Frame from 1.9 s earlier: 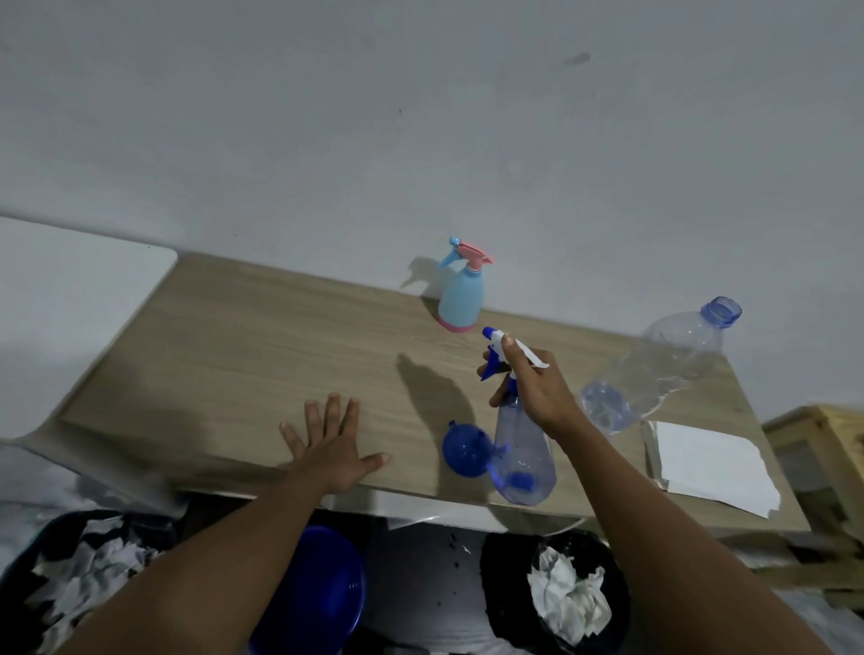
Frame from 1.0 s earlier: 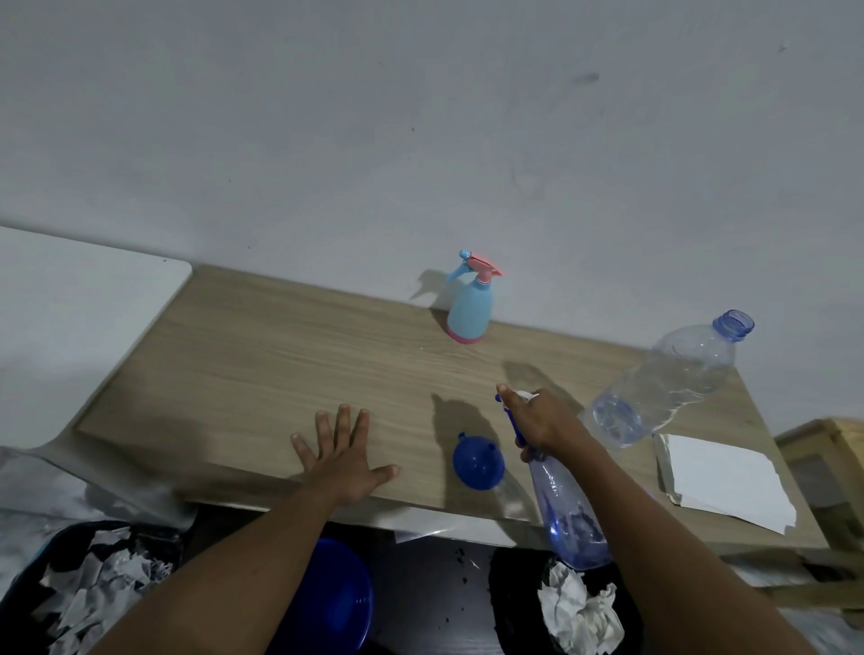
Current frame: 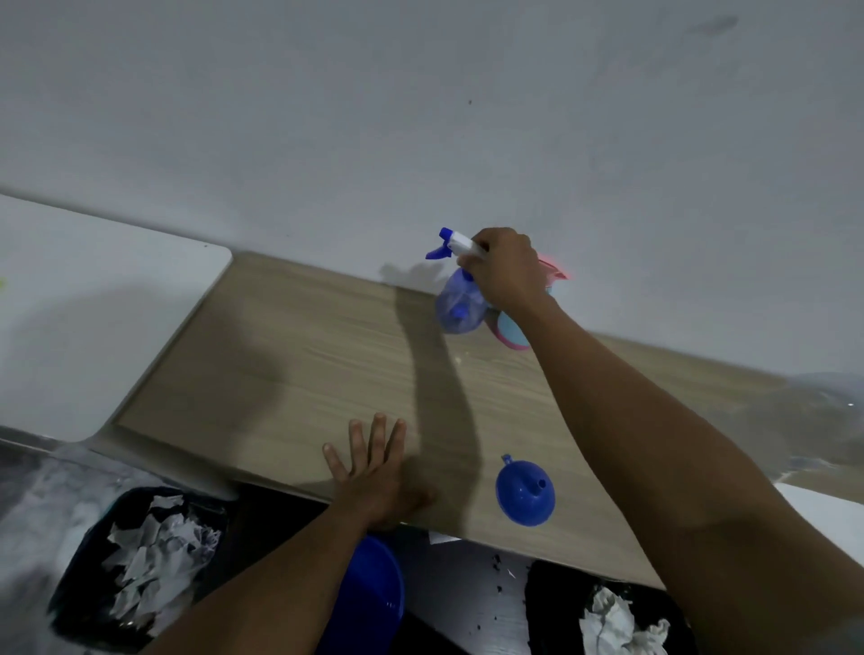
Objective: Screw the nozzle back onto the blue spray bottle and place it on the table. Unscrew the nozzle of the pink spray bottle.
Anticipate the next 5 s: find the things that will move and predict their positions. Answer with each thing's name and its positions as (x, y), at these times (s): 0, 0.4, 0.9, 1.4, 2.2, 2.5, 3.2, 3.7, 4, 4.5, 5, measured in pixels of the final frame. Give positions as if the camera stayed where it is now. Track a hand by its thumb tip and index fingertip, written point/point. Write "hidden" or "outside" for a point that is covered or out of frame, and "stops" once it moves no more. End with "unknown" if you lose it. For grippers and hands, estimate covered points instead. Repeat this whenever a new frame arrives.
light blue bottle with pink base: (510, 330) (510, 330) (510, 330) (510, 330) (543, 324) (562, 392) (579, 509) (588, 534) (586, 546) (593, 530) (594, 525)
pink and blue spray nozzle: (552, 269) (552, 269) (552, 269) (552, 269) (563, 255) (590, 295) (622, 379) (634, 398) (631, 407) (654, 390) (653, 382)
left hand: (440, 491)/(397, 420) (435, 491)/(398, 421) (436, 488)/(397, 417) (527, 364)/(501, 324) (547, 349)/(520, 299) (571, 435)/(562, 352) (600, 583)/(578, 449) (602, 593)/(592, 470) (599, 602)/(591, 478) (605, 593)/(598, 458) (605, 585)/(600, 456)
right hand: (466, 260)/(471, 265) (453, 252)/(459, 232) (547, 301)/(562, 285) (574, 322)/(584, 304) (584, 266)/(576, 268) (615, 305)/(605, 306) (606, 423)/(617, 409) (615, 441)/(629, 424) (618, 452)/(630, 428) (635, 441)/(651, 410) (635, 432)/(649, 398)

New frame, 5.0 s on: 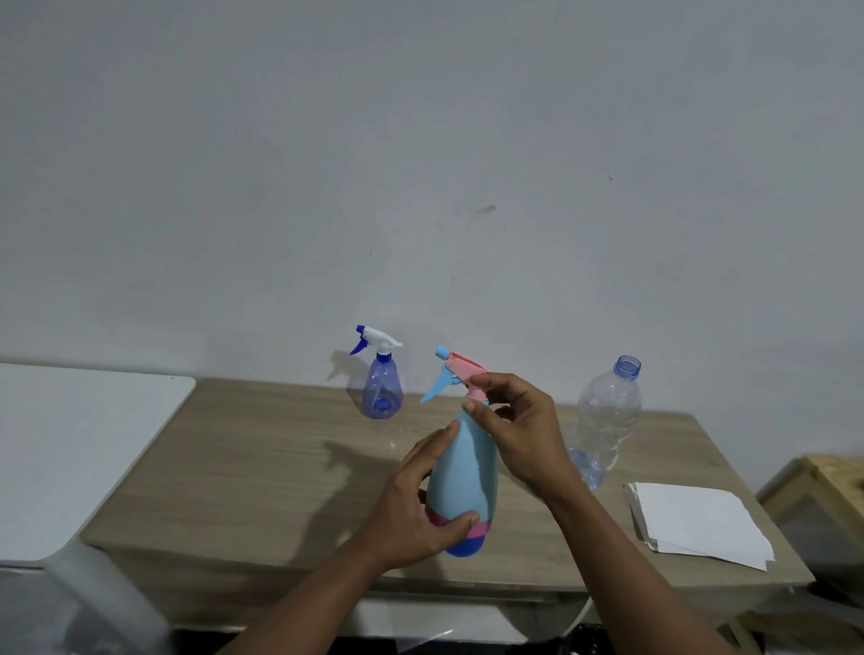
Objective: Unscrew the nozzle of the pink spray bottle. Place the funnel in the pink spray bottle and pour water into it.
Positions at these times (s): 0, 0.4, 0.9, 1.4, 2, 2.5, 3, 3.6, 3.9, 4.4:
light blue bottle with pink base: (463, 471) (459, 461) (457, 458) (455, 456) (439, 462) (410, 478) (402, 485) stops
pink and blue spray nozzle: (463, 369) (458, 363) (456, 357) (456, 357) (535, 278) (492, 425) (494, 459) (493, 466) stops
blue plastic funnel: (466, 546) (466, 546) (466, 546) (466, 546) (466, 546) (466, 546) (466, 546) (466, 546) (460, 535) (478, 503)
left hand: (479, 512)/(455, 423) (474, 505)/(451, 415) (474, 500)/(449, 411) (471, 501)/(447, 412) (452, 500)/(431, 422) (424, 509)/(402, 448) (410, 524)/(396, 457) (408, 510)/(390, 464) (408, 515)/(392, 467) (412, 531)/(392, 461)
right hand: (466, 401)/(467, 380) (468, 396)/(466, 372) (465, 393)/(464, 367) (468, 390)/(463, 366) (536, 310)/(543, 289) (504, 432)/(503, 425) (501, 465)/(504, 457) (477, 515)/(481, 483) (442, 548)/(459, 496) (453, 504)/(472, 469)

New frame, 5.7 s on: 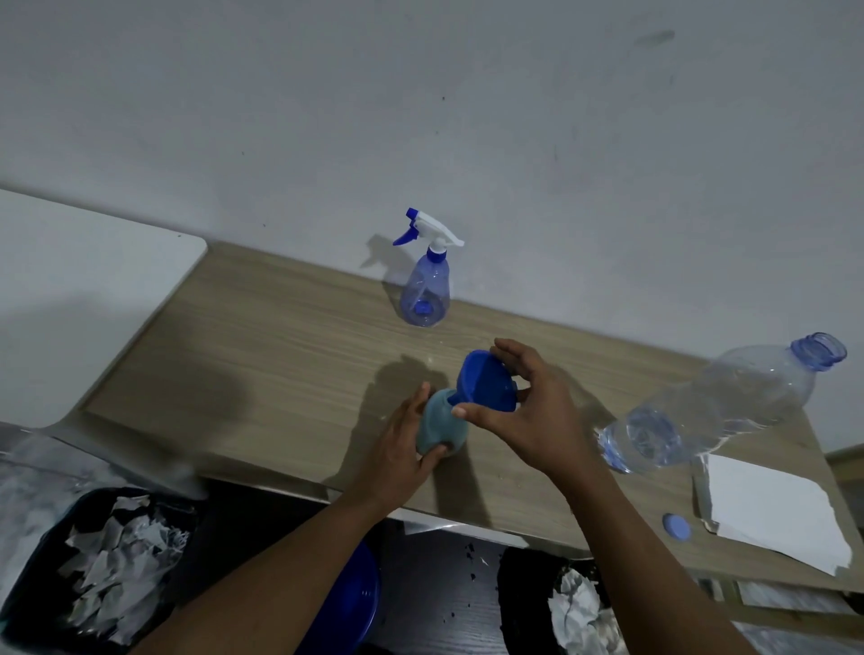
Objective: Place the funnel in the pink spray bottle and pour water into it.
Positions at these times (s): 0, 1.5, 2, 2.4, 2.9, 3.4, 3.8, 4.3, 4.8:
light blue bottle with pink base: (440, 423) (450, 438) (459, 446) (458, 448) (454, 450) (453, 454) (453, 454) (451, 451) (450, 447)
blue plastic funnel: (486, 384) (466, 388) stops
large clear plastic water bottle: (718, 405) (718, 405) (707, 405) (748, 421) (619, 488) (647, 488) (652, 483) stops
left hand: (451, 444)/(429, 379) (471, 430)/(434, 356) (478, 425)/(448, 365) (491, 426)/(458, 363) (488, 426)/(454, 354) stops
right hand: (456, 409)/(494, 340) (608, 413)/(636, 396) (688, 405)/(734, 391) (723, 410)/(821, 376) (569, 469)/(585, 374) (587, 477)/(578, 382) (595, 473)/(584, 380) (592, 470)/(580, 377) (598, 464)/(593, 372)

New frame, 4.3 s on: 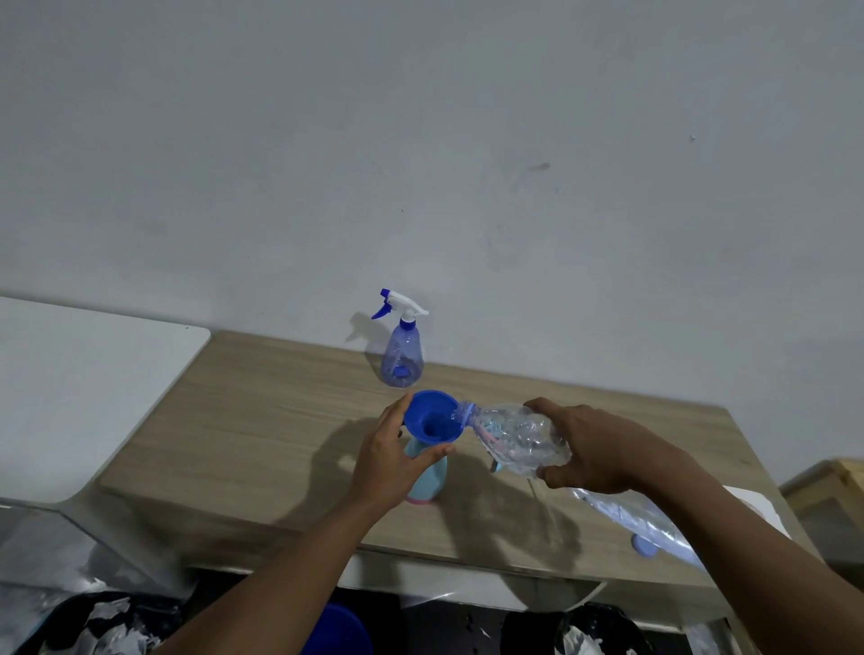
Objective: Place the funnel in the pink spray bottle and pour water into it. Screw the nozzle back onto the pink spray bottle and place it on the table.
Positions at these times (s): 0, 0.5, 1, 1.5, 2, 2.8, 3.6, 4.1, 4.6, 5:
pink and blue spray nozzle: (510, 447) (510, 447) (510, 447) (510, 447) (510, 447) (510, 447) (510, 447) (514, 446) (524, 358) (515, 327)
blue plastic funnel: (433, 416) (433, 416) (433, 416) (433, 416) (433, 416) (514, 403) (470, 507) (477, 516) stops
large clear plastic water bottle: (583, 473) (583, 471) (632, 439) (647, 435) stops
left hand: (454, 445)/(423, 394) (454, 444)/(428, 394) (453, 447)/(426, 399) (453, 456)/(418, 397) (439, 486)/(412, 438) (430, 474)/(411, 436) (428, 478)/(411, 436) (427, 484)/(411, 439) (435, 486)/(418, 423) (440, 491)/(422, 427)
right hand: (537, 471)/(520, 400) (540, 465)/(529, 395) (619, 435)/(665, 404) (616, 460)/(682, 452) (442, 450)/(464, 387) (500, 413)/(542, 374) (452, 533)/(473, 479) (519, 454)/(518, 446) (514, 381)/(535, 364) (499, 355)/(529, 331)

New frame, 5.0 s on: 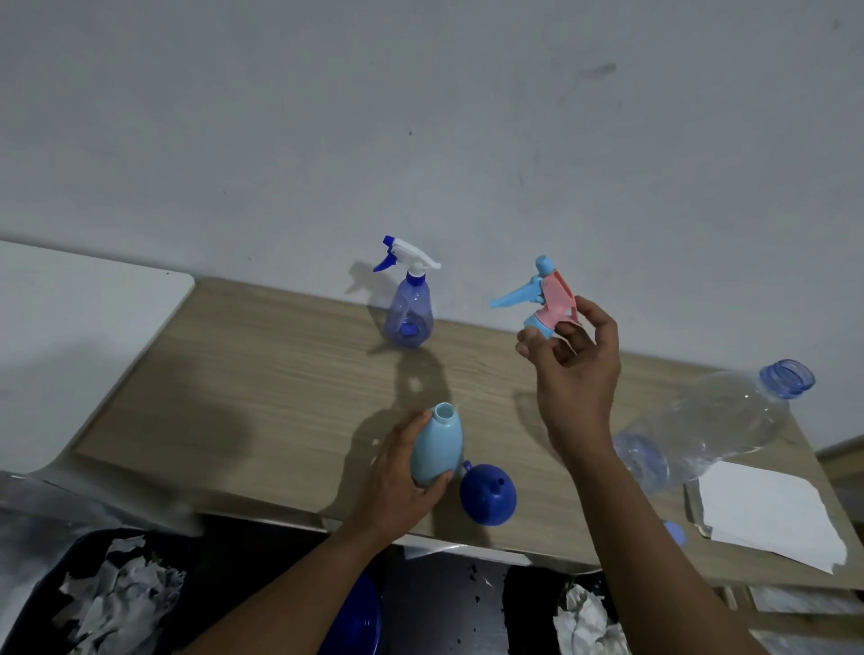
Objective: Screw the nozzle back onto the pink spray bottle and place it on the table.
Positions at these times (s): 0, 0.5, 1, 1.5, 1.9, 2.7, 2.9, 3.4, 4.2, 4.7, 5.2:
light blue bottle with pink base: (437, 446) (476, 423) (502, 449) (512, 457) (520, 453) (515, 462) (512, 454) (524, 458) (516, 449) (529, 449) (539, 461)
pink and blue spray nozzle: (552, 297) (515, 327) (539, 327) (544, 316) (561, 301) (549, 296) (554, 287) (550, 287) (558, 285) (585, 282) (591, 284)
left hand: (448, 476)/(429, 408) (486, 460)/(470, 373) (513, 477)/(505, 383) (530, 483)/(526, 419) (546, 486)/(550, 426) (535, 553)/(543, 409) (526, 541)/(540, 401) (540, 550)/(554, 402) (532, 536)/(552, 399) (542, 539)/(561, 398) (557, 551)/(575, 405)
right hand: (529, 331)/(569, 301) (502, 366)/(530, 324) (525, 368)/(569, 333) (556, 357)/(568, 306) (567, 351)/(585, 294) (540, 365)/(579, 276) (548, 354)/(576, 284) (566, 344)/(566, 289) (560, 336)/(545, 301) (562, 337)/(568, 287) (600, 324)/(582, 282)

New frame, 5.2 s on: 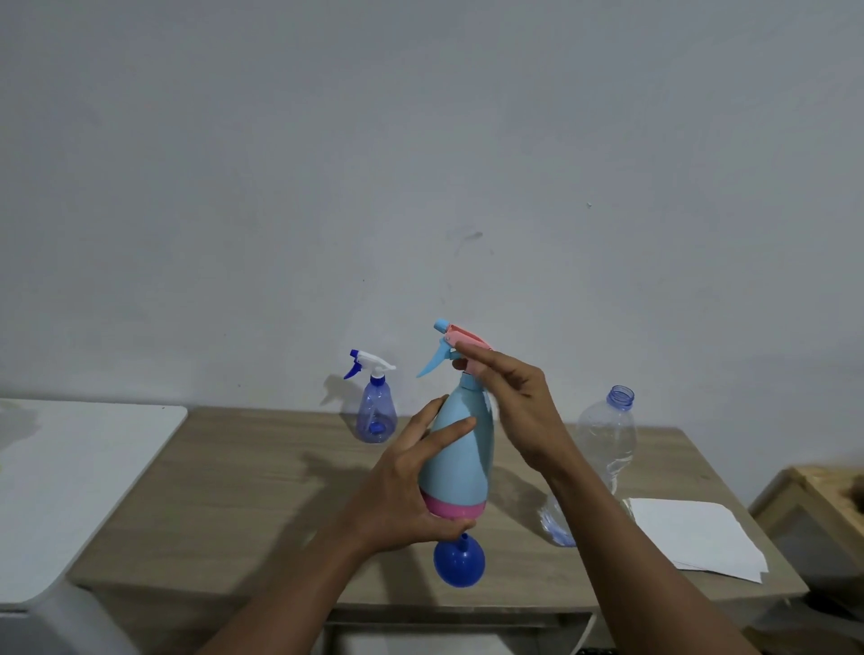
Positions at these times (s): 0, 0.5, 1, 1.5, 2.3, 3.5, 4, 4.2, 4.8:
pink and blue spray nozzle: (460, 342) (465, 343) (463, 342) (465, 340) (466, 343) (462, 346) (468, 338) (470, 340) (478, 338)
left hand: (480, 519)/(468, 412) (477, 522)/(469, 415) (476, 523)/(469, 414) (476, 523)/(459, 411) (480, 525)/(453, 404) (471, 516)/(443, 403) (465, 508)/(447, 401) (467, 503)/(450, 402) (472, 509)/(456, 401)
right hand: (474, 365)/(457, 342) (484, 375)/(464, 346) (482, 376)/(465, 347) (482, 383)/(469, 349) (476, 379)/(462, 346) (469, 382)/(462, 341) (484, 367)/(472, 331) (487, 374)/(475, 332) (484, 369)/(488, 332)

